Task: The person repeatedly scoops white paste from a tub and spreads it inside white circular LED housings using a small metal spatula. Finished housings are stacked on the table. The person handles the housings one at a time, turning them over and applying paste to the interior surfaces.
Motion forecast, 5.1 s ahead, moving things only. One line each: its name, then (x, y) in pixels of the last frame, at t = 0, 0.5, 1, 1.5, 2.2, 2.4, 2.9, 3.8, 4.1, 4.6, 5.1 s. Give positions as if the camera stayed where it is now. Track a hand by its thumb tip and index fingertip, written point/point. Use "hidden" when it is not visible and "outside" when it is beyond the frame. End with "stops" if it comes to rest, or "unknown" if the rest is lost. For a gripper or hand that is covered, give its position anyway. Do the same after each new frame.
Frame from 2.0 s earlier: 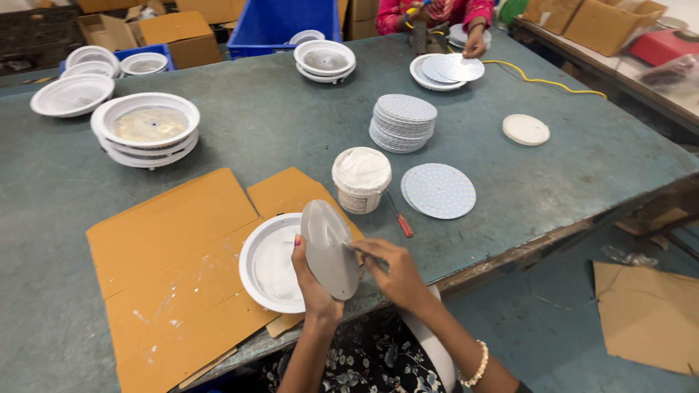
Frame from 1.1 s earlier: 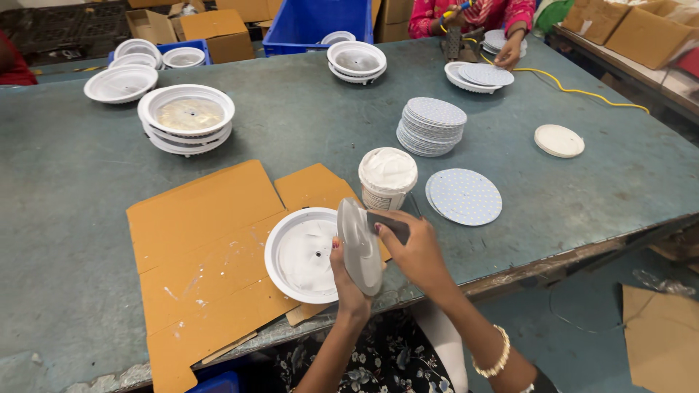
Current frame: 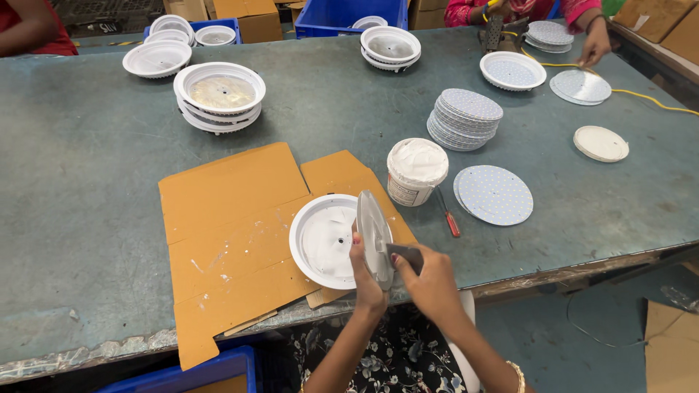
small metal spatula: (403, 257) (391, 230) (384, 230) (413, 223) (454, 230) (450, 230) (443, 229) (442, 232) (445, 240) (439, 224) (468, 204)
round LED board: (375, 240) (380, 247) (383, 247) (386, 250) (361, 218) (350, 240) (329, 241) outside outside outside hidden
white circular LED housing: (333, 240) (333, 240) (333, 240) (333, 240) (333, 240) (333, 240) (329, 242) outside stops
white circular LED housing: (222, 90) (222, 90) (222, 90) (222, 90) (222, 90) (222, 90) (222, 90) (222, 90) (218, 83) (276, 125) (334, 240)
left hand: (351, 241)/(371, 223) (346, 238)/(378, 222) (343, 229)/(378, 215) (342, 226)/(383, 214) (369, 244)/(356, 203) (379, 271)/(365, 226) (289, 240)/(290, 241) (167, 126)/(152, 132) (226, 105)/(187, 104) (243, 151)/(227, 120) (301, 225)/(306, 212)
right hand: (397, 259)/(397, 249) (403, 236)/(386, 221) (400, 240)/(380, 224) (422, 233)/(405, 213) (462, 236)/(455, 223) (460, 238)/(456, 226) (454, 238)/(449, 226) (453, 238)/(452, 231) (454, 238)/(452, 233) (453, 230)/(450, 225) (476, 208)/(473, 196)

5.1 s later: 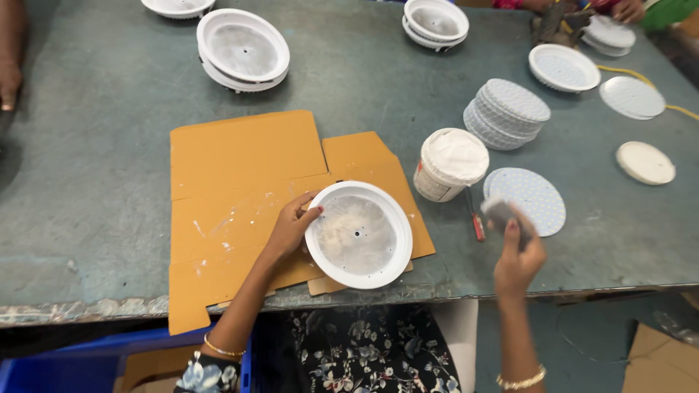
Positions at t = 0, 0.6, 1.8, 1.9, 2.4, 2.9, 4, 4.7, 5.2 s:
small metal spatula: (503, 216) (458, 148) (472, 147) (469, 147) (461, 139) (404, 183) (398, 206) (381, 236) (381, 270)
white circular LED housing: (357, 234) (353, 234) (350, 232) (350, 232) (348, 233) (349, 232) (358, 247) (370, 246) (372, 238)
left hand: (319, 209)/(325, 195) (315, 202)/(324, 200) (314, 201)/(322, 199) (314, 201)/(323, 198) (313, 202)/(323, 197) (314, 202)/(313, 214) (340, 221)/(344, 227) (364, 211)/(362, 220) (357, 195)/(353, 210)
right hand: (512, 222)/(510, 209) (470, 150)/(452, 150) (479, 152)/(459, 146) (471, 155)/(449, 143) (450, 141)/(458, 120) (418, 184)/(411, 172) (395, 203)/(396, 206) (382, 243)/(374, 226) (406, 281)/(378, 269)

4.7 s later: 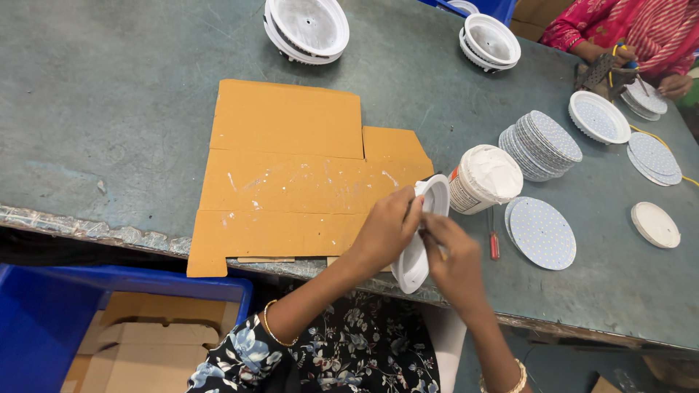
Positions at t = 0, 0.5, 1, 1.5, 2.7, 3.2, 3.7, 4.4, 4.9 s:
small metal spatula: (427, 227) (415, 260) (442, 267) (454, 278) (443, 249) (450, 221) (450, 220) (439, 242) (456, 235)
white circular LED housing: (422, 233) (420, 226) (434, 235) (440, 229) (423, 246) (436, 255) (437, 251) (440, 246) (441, 242)
left hand: (420, 199)/(413, 208) (412, 183)/(401, 196) (434, 208)/(425, 214) (439, 237)/(431, 229) (404, 228)/(404, 212) (420, 245)/(418, 219) (413, 228)/(417, 217) (419, 215)/(414, 227) (419, 213)/(413, 226)
right hand: (426, 234)/(422, 216) (436, 276)/(413, 258) (438, 268)/(434, 254) (441, 274)/(434, 274) (443, 253)/(443, 246) (442, 223)/(446, 219) (445, 220)/(446, 213) (442, 251)/(437, 229) (456, 240)/(451, 226)

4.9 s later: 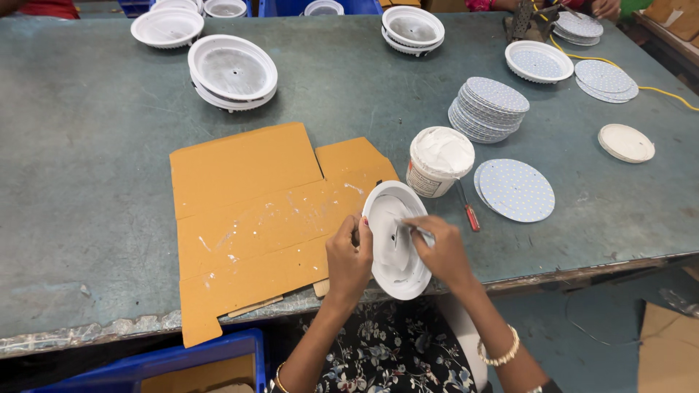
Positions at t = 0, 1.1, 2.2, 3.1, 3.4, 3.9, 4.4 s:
small metal spatula: (413, 226) (427, 218) (586, 221) (599, 205) (464, 137) (450, 139) (459, 125)
white circular LED housing: (395, 239) (397, 243) (363, 227) stops
round LED board: (517, 190) (517, 190) (515, 190) (533, 196) (356, 213) (360, 208) (398, 221)
left hand: (365, 220)/(366, 233) (375, 234)/(371, 217) (548, 222)/(520, 157) (526, 193)/(526, 173) (304, 200)/(358, 180) (309, 193)/(348, 177) (349, 202)/(393, 189)
right hand: (414, 230)/(406, 219) (424, 224)/(420, 215) (591, 225)/(590, 223) (606, 206)/(613, 203) (469, 142)/(462, 134) (450, 142)/(447, 134) (459, 123)/(454, 118)

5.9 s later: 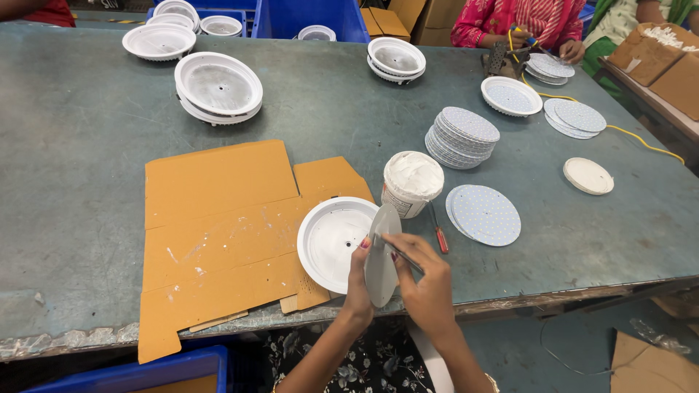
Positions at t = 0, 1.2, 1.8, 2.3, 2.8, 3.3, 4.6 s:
small metal spatula: (398, 250) (401, 264) (404, 251) (391, 276) (387, 236) (400, 233) (413, 211)
round LED board: (382, 254) (392, 252) (384, 244) (376, 230) (366, 238) (363, 237) (368, 233)
left hand: (361, 247)/(385, 244) (379, 249)/(396, 228) (358, 237)/(380, 224) (372, 249)/(375, 204) (347, 241)/(362, 211) (345, 251)/(352, 220) (370, 251)/(367, 202)
right hand: (398, 255)/(387, 235) (402, 271)/(398, 247) (413, 261)/(406, 240) (385, 278)/(386, 267) (389, 243)/(381, 224) (399, 237)/(393, 222) (405, 215)/(402, 208)

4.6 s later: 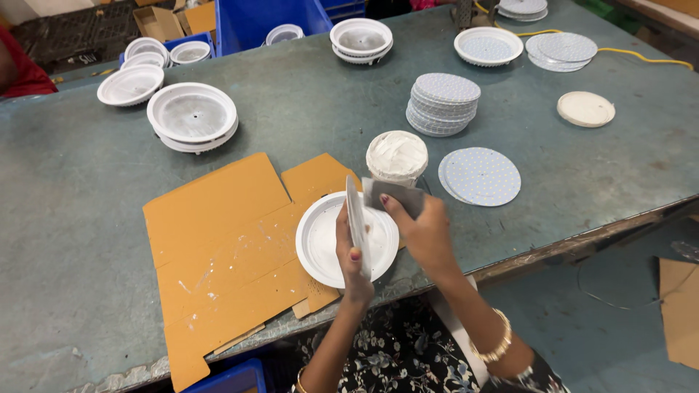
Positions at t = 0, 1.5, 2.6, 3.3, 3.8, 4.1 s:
small metal spatula: (392, 196) (373, 268) (442, 214) (447, 221) (460, 221) (456, 225)
white circular LED housing: (341, 239) (341, 239) (232, 240) outside outside hidden
round LED board: (356, 227) (345, 234) (235, 239) outside outside hidden
left hand: (354, 247)/(350, 198) (292, 237)/(322, 210) (189, 261)/(181, 260) outside (174, 132)/(166, 135) (184, 140)/(171, 140)
right hand: (384, 203)/(382, 196) (398, 290)/(383, 267) (446, 221)/(446, 210) (450, 216)/(454, 212) (451, 212)/(455, 211) (451, 209)/(454, 209)

